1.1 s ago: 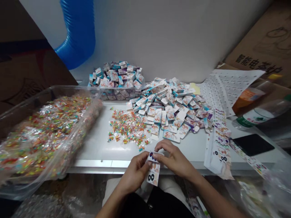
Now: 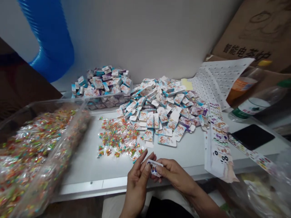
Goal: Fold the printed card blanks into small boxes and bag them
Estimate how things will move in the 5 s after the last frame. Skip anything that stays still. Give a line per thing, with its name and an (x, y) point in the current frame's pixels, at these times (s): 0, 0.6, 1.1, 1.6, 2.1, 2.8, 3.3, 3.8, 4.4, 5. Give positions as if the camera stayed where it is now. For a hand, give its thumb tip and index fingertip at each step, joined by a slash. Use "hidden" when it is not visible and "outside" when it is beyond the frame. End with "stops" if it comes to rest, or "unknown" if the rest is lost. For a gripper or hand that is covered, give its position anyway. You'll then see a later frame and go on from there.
small printed sticker sheet: (155, 168) (194, 154) (161, 156) (126, 180) (130, 170) hidden hidden hidden hidden hidden
printed card box blank: (167, 141) (161, 150) (154, 159) (122, 179) (127, 171) (137, 167) (135, 167) (135, 167) (133, 165) (133, 165)
small clear packet of colorful beads: hidden hidden hidden (138, 155) (132, 159) hidden hidden hidden hidden hidden
left hand: (150, 165)/(146, 151) (169, 144)/(174, 139) (162, 163)/(159, 158) (124, 177)/(128, 181) (126, 168)/(130, 173) (142, 172)/(136, 154) (133, 169)/(137, 162) (130, 169)/(135, 164) (130, 166)/(129, 166) (129, 165)/(131, 163)
right hand: (157, 168)/(153, 173) (197, 154)/(190, 155) (170, 156)/(166, 156) (141, 158)/(141, 156) (136, 160)/(136, 159) (140, 166)/(140, 162) (138, 168)/(135, 167) (136, 167)/(134, 166) (134, 169)/(135, 164) (138, 163)/(135, 158)

